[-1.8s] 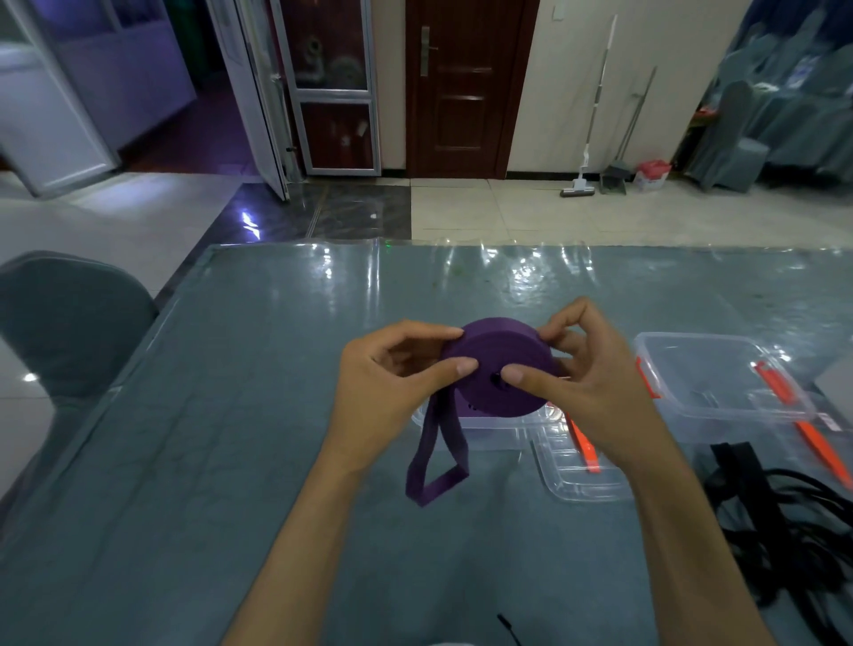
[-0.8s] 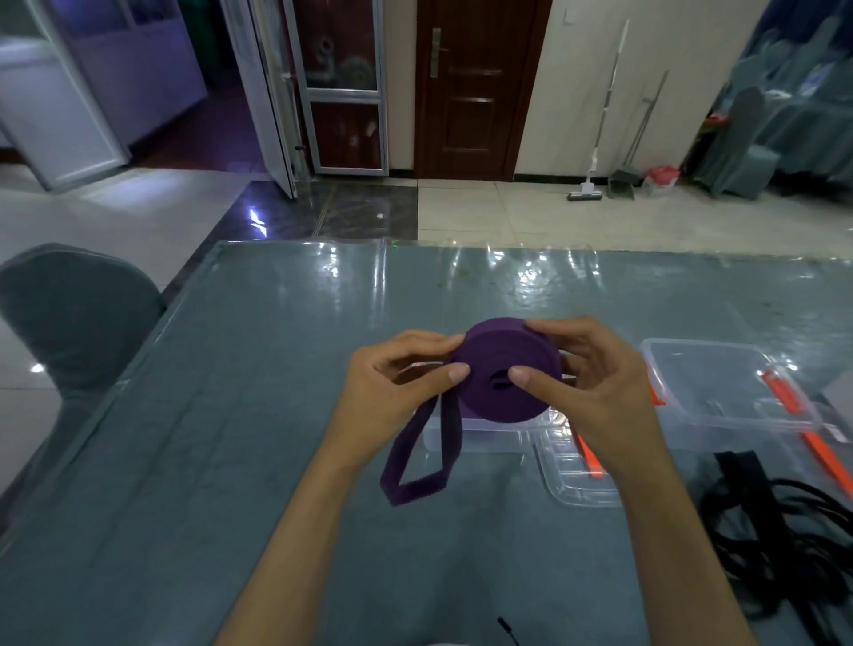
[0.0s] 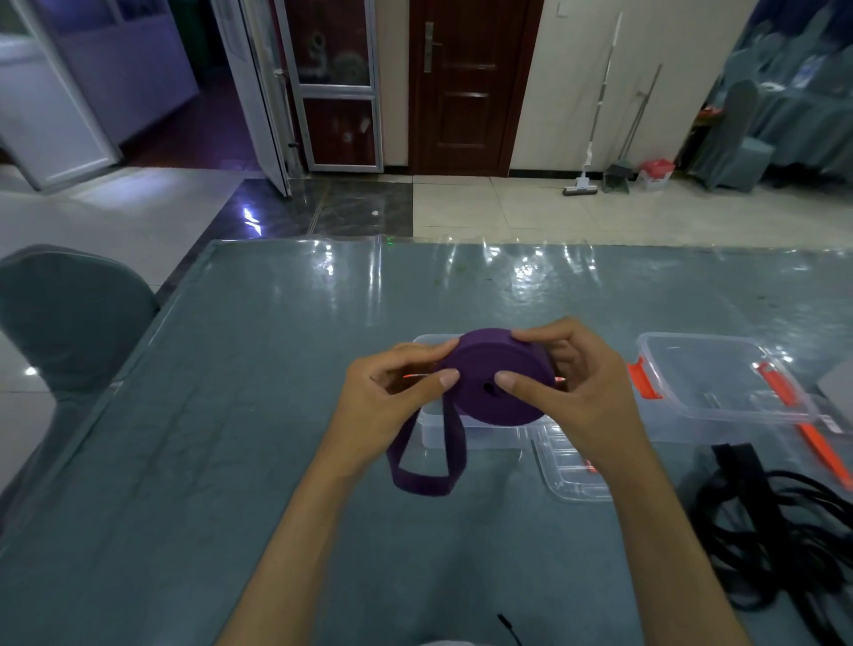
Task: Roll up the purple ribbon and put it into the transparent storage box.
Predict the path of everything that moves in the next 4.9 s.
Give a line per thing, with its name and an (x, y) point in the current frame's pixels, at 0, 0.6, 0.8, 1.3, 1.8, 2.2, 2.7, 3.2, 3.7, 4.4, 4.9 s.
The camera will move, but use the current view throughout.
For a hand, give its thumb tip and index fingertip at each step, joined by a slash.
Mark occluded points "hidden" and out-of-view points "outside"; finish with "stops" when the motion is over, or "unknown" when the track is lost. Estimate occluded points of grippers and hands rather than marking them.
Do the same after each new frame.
purple ribbon: (496, 378) (485, 406) (492, 409) (501, 405) (522, 387) (518, 399) (502, 422) (500, 427) (495, 421) (514, 414) (514, 411)
left hand: (456, 372)/(459, 340) (461, 373)/(451, 363) (467, 376)/(455, 368) (445, 384)/(447, 372) (438, 458)/(435, 439) (410, 442)/(401, 435) (485, 422)/(479, 353) (488, 410)/(471, 379) (487, 393)/(483, 373) (478, 397)/(485, 364) (470, 389)/(473, 371)
right hand: (498, 372)/(519, 331) (496, 363)/(525, 363) (503, 364)/(515, 342) (516, 377)/(516, 347) (550, 356)/(553, 331) (535, 374)/(536, 349) (502, 404)/(504, 361) (510, 391)/(503, 367) (505, 412)/(517, 370) (537, 396)/(550, 371) (522, 391)/(530, 363)

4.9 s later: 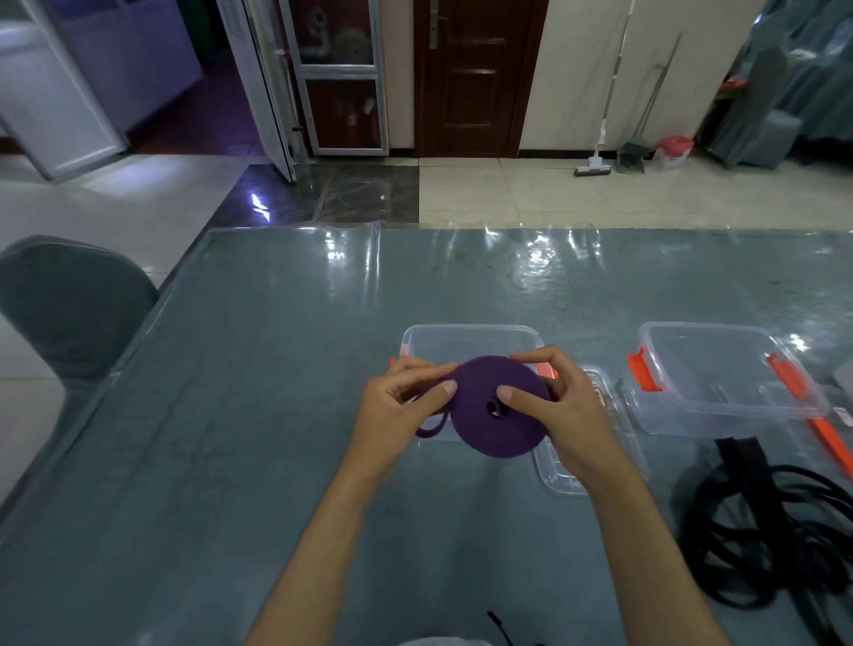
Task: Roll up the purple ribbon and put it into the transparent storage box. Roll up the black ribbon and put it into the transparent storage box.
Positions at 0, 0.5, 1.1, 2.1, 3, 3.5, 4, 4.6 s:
purple ribbon: (498, 406) (503, 379) (479, 362) (468, 388) stops
wide black ribbon: (769, 521) (769, 521) (769, 521) (769, 521) (769, 521) (729, 523) (695, 511) (720, 425)
left hand: (450, 385)/(453, 366) (470, 380)/(458, 356) (457, 350)/(444, 347) (451, 374)/(445, 365) (577, 500)/(587, 482) (734, 520)/(691, 505) (689, 499)/(695, 494) (807, 442)/(847, 425)
right hand: (499, 389)/(513, 358) (513, 361)/(531, 349) (498, 356)/(507, 351) (491, 378)/(489, 367) (705, 522)/(699, 509) (802, 527)/(787, 510) (817, 529)/(793, 506) outside/(839, 388)

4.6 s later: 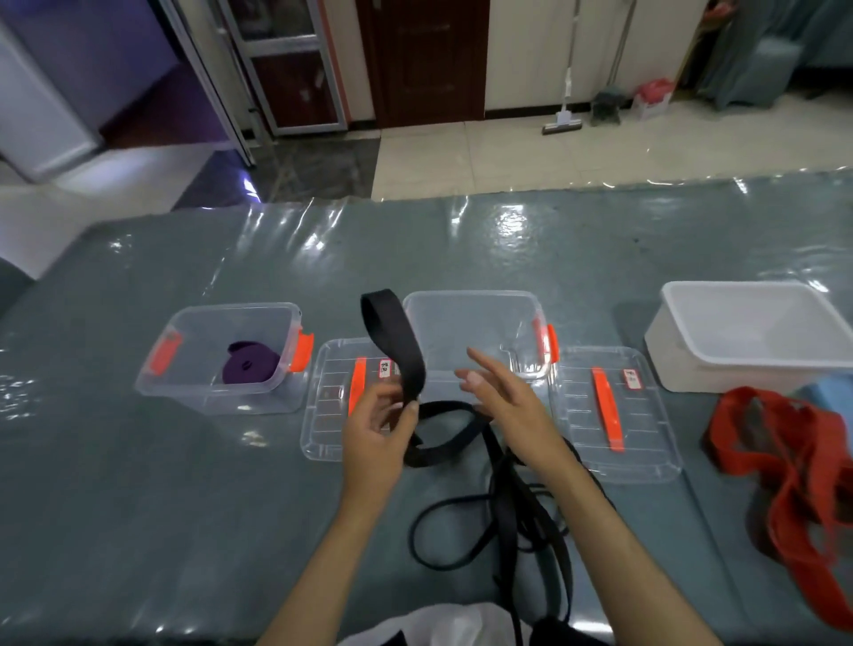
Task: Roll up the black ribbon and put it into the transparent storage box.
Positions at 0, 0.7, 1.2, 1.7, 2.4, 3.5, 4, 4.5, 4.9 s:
wide black ribbon: (416, 393) (456, 378) (495, 390) (488, 403) (479, 383) (474, 363) (473, 360) (490, 374) (481, 367)
left hand: (412, 407)/(413, 389) (454, 378)/(426, 351) (489, 405)/(494, 380) (500, 421)/(491, 405) (487, 394)/(483, 357) (483, 366)/(489, 331) (483, 364)/(471, 345) (499, 381)/(486, 357) (484, 386)/(471, 352)
right hand: (469, 376)/(464, 353) (475, 390)/(470, 381) (529, 383)/(498, 383) (513, 391)/(515, 365) (499, 368)/(501, 357) (498, 355)/(500, 336) (497, 373)/(512, 368) (518, 383)/(527, 378) (510, 394)/(524, 387)

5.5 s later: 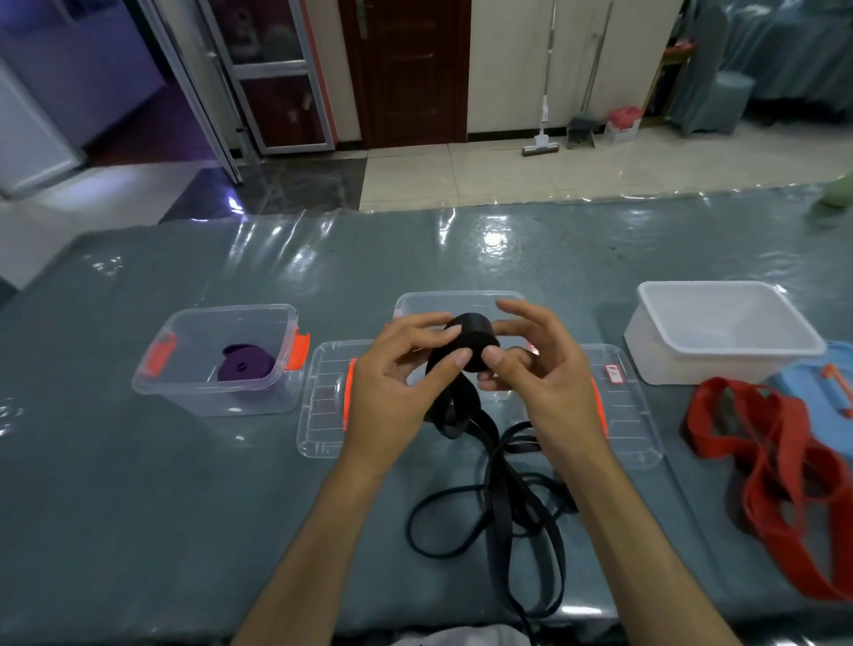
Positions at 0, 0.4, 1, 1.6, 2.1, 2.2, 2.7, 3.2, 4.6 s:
wide black ribbon: (469, 342) (461, 315) (443, 266) (475, 267) (490, 271) (493, 269) (478, 260) (472, 262) (448, 194)
left hand: (463, 352)/(459, 325) (456, 328)/(444, 299) (433, 275)/(424, 243) (456, 295)/(446, 236) (470, 297)/(463, 239) (470, 297)/(465, 248) (472, 276)/(452, 227) (461, 272)/(460, 236) (426, 194)/(412, 162)
right hand: (488, 347)/(497, 311) (474, 309)/(491, 284) (467, 272)/(480, 255) (484, 270)/(492, 242) (508, 271)/(516, 252) (511, 268)/(520, 252) (501, 246)/(515, 244) (490, 267)/(494, 238) (464, 182)/(485, 178)

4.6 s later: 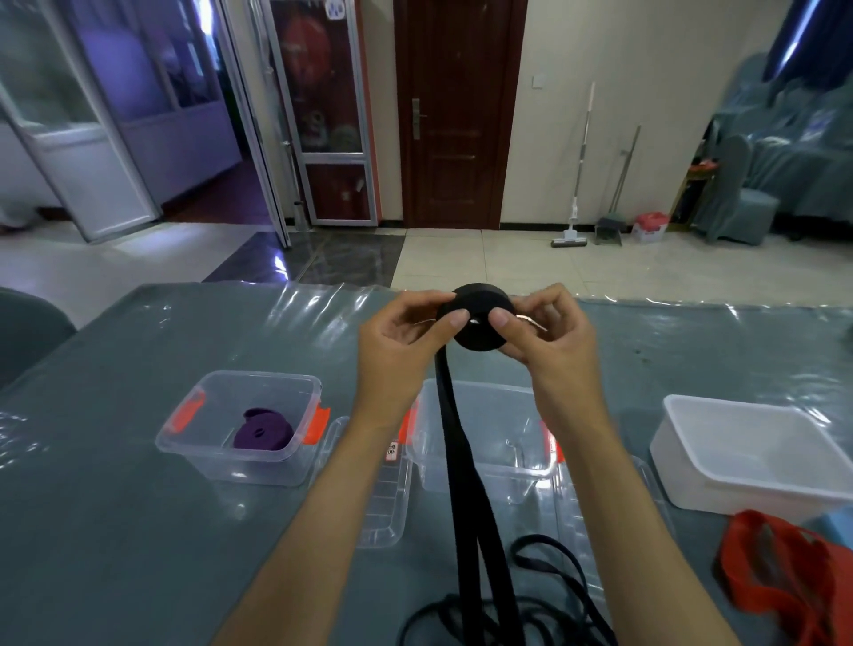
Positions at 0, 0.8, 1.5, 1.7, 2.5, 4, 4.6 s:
wide black ribbon: (478, 317) (489, 369) (525, 436) (522, 444) (517, 445) (521, 423) (499, 412)
left hand: (459, 314)/(449, 287) (470, 375)/(464, 349) (507, 443)/(499, 410) (511, 437)/(491, 402) (503, 447)/(488, 395) (500, 405)/(504, 377) (483, 394)/(477, 362)
right hand: (494, 311)/(513, 306) (503, 363)/(514, 346) (548, 422)/(553, 410) (543, 437)/(560, 431) (535, 437)/(551, 410) (534, 414)/(554, 408) (511, 403)/(523, 374)

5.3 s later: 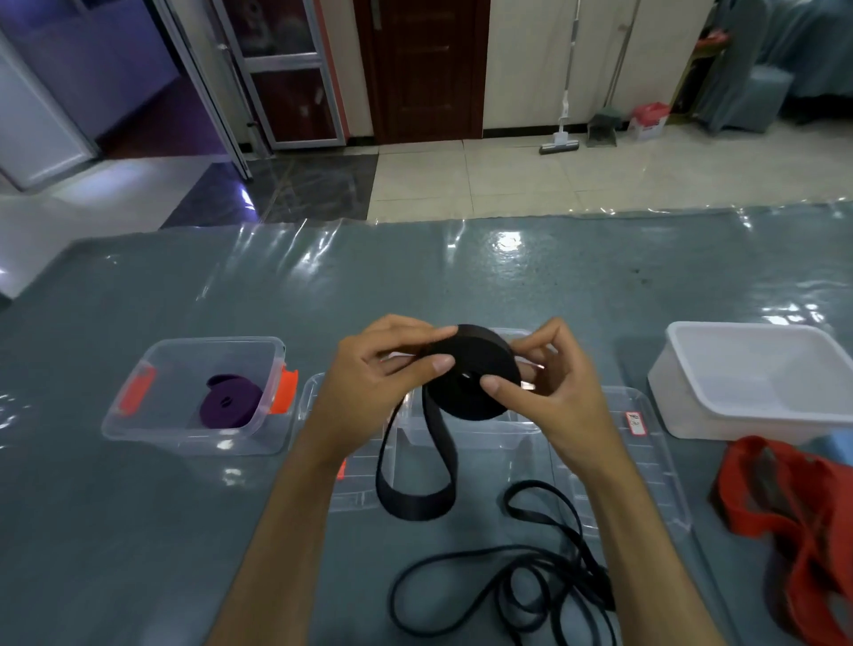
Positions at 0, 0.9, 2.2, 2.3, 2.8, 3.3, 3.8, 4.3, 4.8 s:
wide black ribbon: (471, 373) (489, 395) (510, 474) (498, 479) (509, 468) (498, 447) (502, 421) (497, 404) (466, 374)
left hand: (449, 358)/(451, 323) (465, 374)/(456, 352) (476, 451)/(478, 421) (471, 453)/(470, 418) (467, 451)/(461, 419) (468, 411)/(462, 397) (456, 407)/(459, 386) (463, 406)/(454, 389) (448, 372)/(442, 361)
right hand: (483, 378)/(513, 351) (492, 393)/(512, 348) (551, 461)/(552, 425) (530, 472)/(545, 451) (519, 451)/(541, 426) (510, 433)/(534, 417) (522, 407)/(539, 396) (517, 394)/(535, 393) (492, 372)/(491, 373)

